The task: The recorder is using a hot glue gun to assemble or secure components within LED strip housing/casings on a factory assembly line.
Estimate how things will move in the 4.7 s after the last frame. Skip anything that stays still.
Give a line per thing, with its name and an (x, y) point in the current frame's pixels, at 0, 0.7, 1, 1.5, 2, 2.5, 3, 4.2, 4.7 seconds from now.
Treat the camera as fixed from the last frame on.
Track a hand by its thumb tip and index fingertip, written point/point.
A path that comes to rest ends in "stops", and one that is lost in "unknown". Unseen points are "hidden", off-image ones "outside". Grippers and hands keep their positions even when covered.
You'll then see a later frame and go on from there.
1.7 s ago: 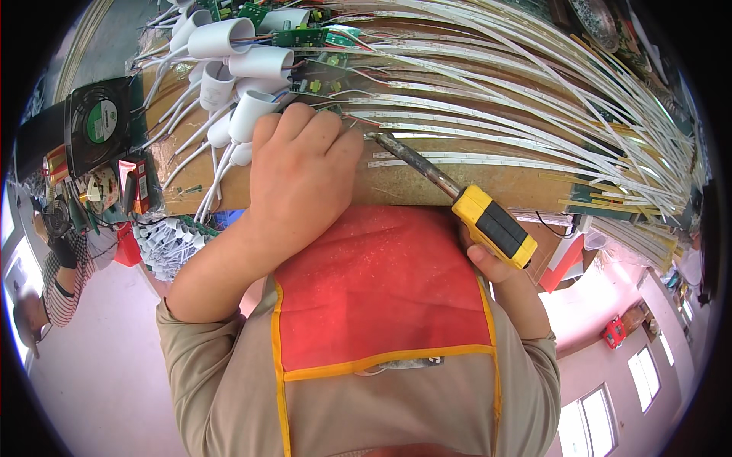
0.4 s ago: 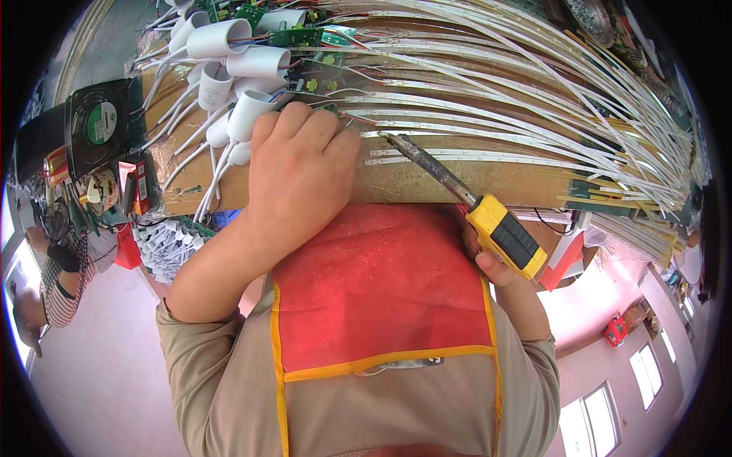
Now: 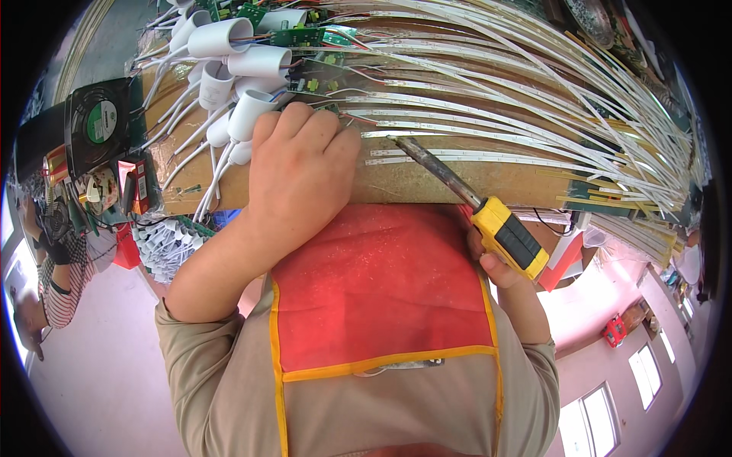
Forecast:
yellow soldering gun: (491, 219) (488, 220) (487, 217) (486, 216) (486, 215) (483, 215) (486, 215) (473, 209) (479, 211)
left hand: (343, 151)/(345, 150) (335, 153)/(358, 131) (325, 159)/(341, 133) (325, 155)/(333, 144) (319, 166)/(335, 144) (332, 152)/(348, 136) (350, 145)/(355, 137) unknown
right hand: (473, 256)/(482, 256) (471, 257)/(479, 255) (471, 254)/(477, 252) (469, 252)/(474, 248) (471, 250)/(473, 244) (471, 251)/(470, 235) (470, 251)/(471, 241) (459, 249)/(459, 229) (465, 250)/(464, 240)

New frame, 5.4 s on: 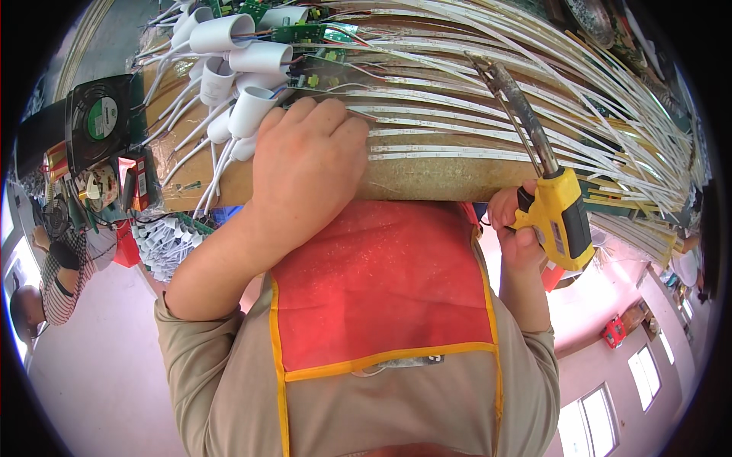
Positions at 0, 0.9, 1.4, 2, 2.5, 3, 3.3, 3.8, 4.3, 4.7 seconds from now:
yellow soldering gun: (554, 194) (560, 197) (560, 196) (555, 193) (553, 188) (553, 189) (554, 191) (558, 188) (558, 190) (493, 226)
white end cap with circuit board: hidden hidden hidden hidden hidden hidden (263, 132) (256, 154) (252, 168) (249, 168)
left hand: (352, 140)/(354, 137) (352, 140)/(354, 136) (331, 200)/(335, 179) (330, 173)/(341, 149) unknown
right hand: (521, 245)/(520, 173) (525, 240)/(526, 173) (527, 241)/(526, 173) (522, 240)/(520, 170) (524, 235)/(521, 168) (522, 236)/(519, 169) (523, 236)/(520, 166) (525, 236)/(523, 166) (527, 238)/(522, 166) (470, 264)/(464, 231)

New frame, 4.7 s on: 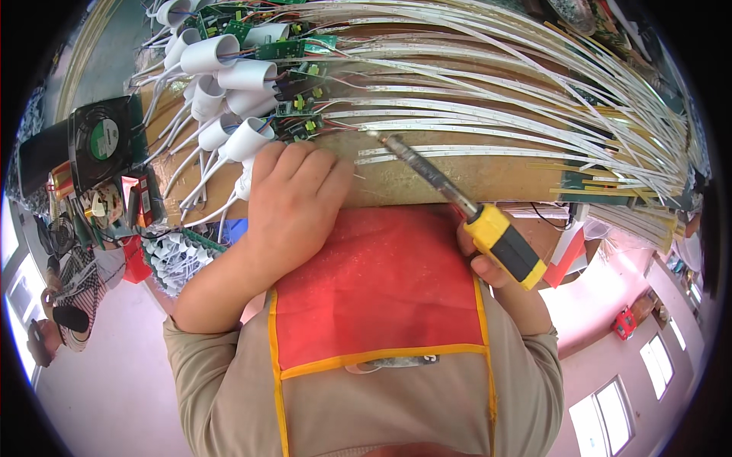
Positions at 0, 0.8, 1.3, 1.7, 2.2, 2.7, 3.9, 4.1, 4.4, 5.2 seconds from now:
yellow soldering gun: (487, 225) (465, 226) (463, 224) (472, 226) (472, 227) (469, 227) (464, 230) (464, 229) (463, 229) (461, 224)
right hand: (466, 264)/(459, 232) (458, 265)/(471, 250) (455, 265)/(449, 233) (459, 275)/(462, 237) (462, 268)/(474, 249) (460, 268)/(458, 232) (457, 266)/(453, 229) (458, 266)/(453, 229) (457, 265)/(455, 227) (455, 270)/(450, 232)

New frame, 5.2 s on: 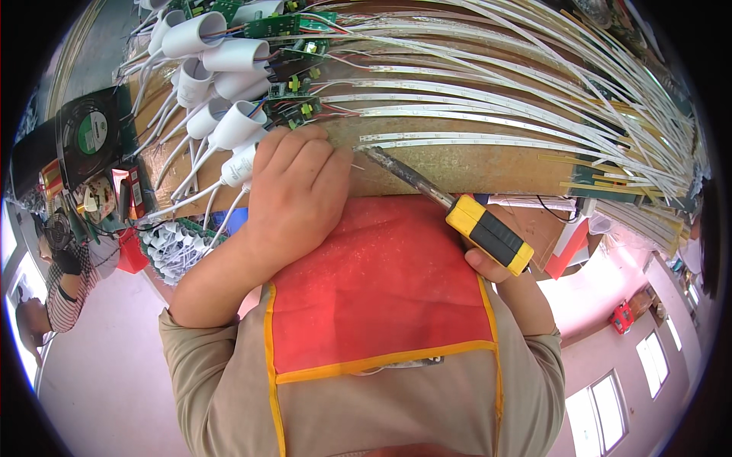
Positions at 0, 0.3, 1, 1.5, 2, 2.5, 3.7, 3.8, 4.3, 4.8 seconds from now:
yellow soldering gun: (467, 215) (465, 215) (483, 218) (485, 220) (483, 221) (483, 219) (474, 218) (475, 218) (535, 209) (576, 169)
right hand: (458, 262)/(454, 222) (453, 254)/(457, 215) (467, 263)/(470, 232) (468, 266)/(475, 233) (468, 262)/(475, 233) (469, 258)/(469, 230) (462, 259)/(461, 228) (462, 259)/(461, 229) (506, 255)/(500, 200) (545, 223)/(534, 146)

